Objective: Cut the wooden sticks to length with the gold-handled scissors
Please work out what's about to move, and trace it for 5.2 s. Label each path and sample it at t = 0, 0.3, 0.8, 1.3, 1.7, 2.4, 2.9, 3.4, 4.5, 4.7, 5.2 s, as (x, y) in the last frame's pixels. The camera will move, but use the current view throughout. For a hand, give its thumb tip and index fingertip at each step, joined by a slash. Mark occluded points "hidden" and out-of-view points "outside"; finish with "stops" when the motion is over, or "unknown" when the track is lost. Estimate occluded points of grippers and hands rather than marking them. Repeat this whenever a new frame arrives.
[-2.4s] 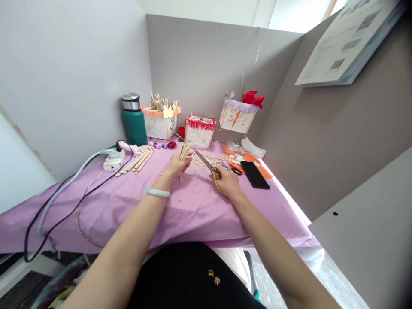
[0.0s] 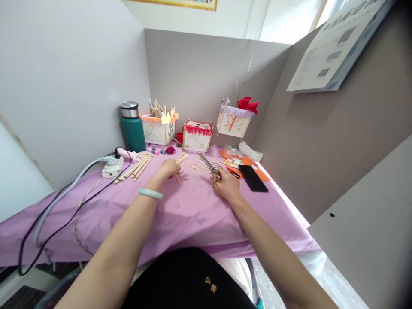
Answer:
bundle of wooden sticks: (176, 164) (182, 167) stops
left hand: (181, 173)/(182, 169) (193, 168)/(194, 163) stops

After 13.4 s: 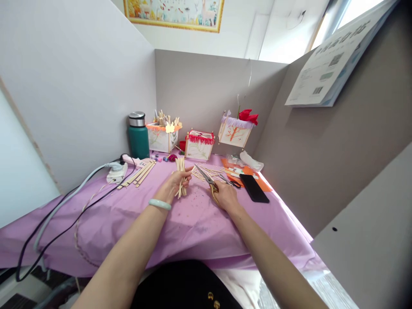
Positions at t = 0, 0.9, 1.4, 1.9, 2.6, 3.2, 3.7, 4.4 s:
bundle of wooden sticks: (182, 177) (166, 165) (159, 160) (169, 167) (184, 178) stops
left hand: (192, 174)/(196, 168) (168, 168)/(166, 167) (167, 156)/(166, 160) unknown

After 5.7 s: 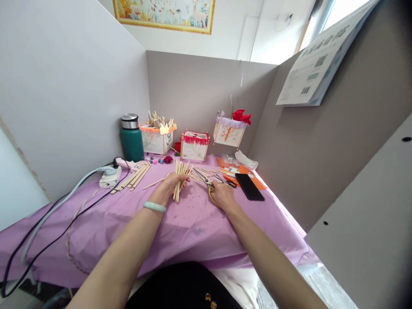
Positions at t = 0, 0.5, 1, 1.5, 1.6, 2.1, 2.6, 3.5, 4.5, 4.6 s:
bundle of wooden sticks: (179, 181) (180, 181) (180, 180) (180, 180) (179, 180) (179, 179) (168, 175) (172, 169) (181, 180) (181, 179)
left hand: (190, 178)/(189, 178) (190, 177)/(188, 177) (189, 178)/(188, 178) (190, 177)/(188, 179) (189, 177)/(188, 179) (188, 174)/(187, 175) (173, 169)/(172, 172) (179, 159)/(179, 159) (192, 172)/(193, 173) (191, 173)/(192, 172)

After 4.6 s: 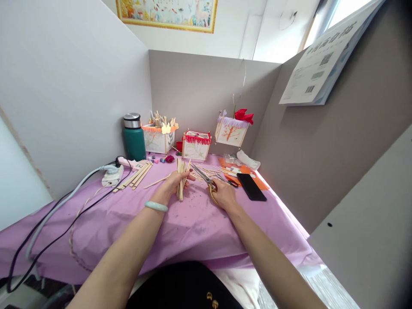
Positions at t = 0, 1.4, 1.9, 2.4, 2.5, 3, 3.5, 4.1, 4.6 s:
bundle of wooden sticks: (182, 179) (180, 178) (181, 179) (180, 179) (180, 179) (180, 178) (180, 178) (172, 176) (168, 173)
left hand: (192, 172)/(193, 171) (191, 173)/(190, 173) (191, 173)/(191, 171) (191, 173)/(191, 173) (191, 173)/(190, 173) (191, 174)/(190, 173) (191, 174)/(191, 174) (175, 172)/(176, 174) (173, 167)/(174, 169)

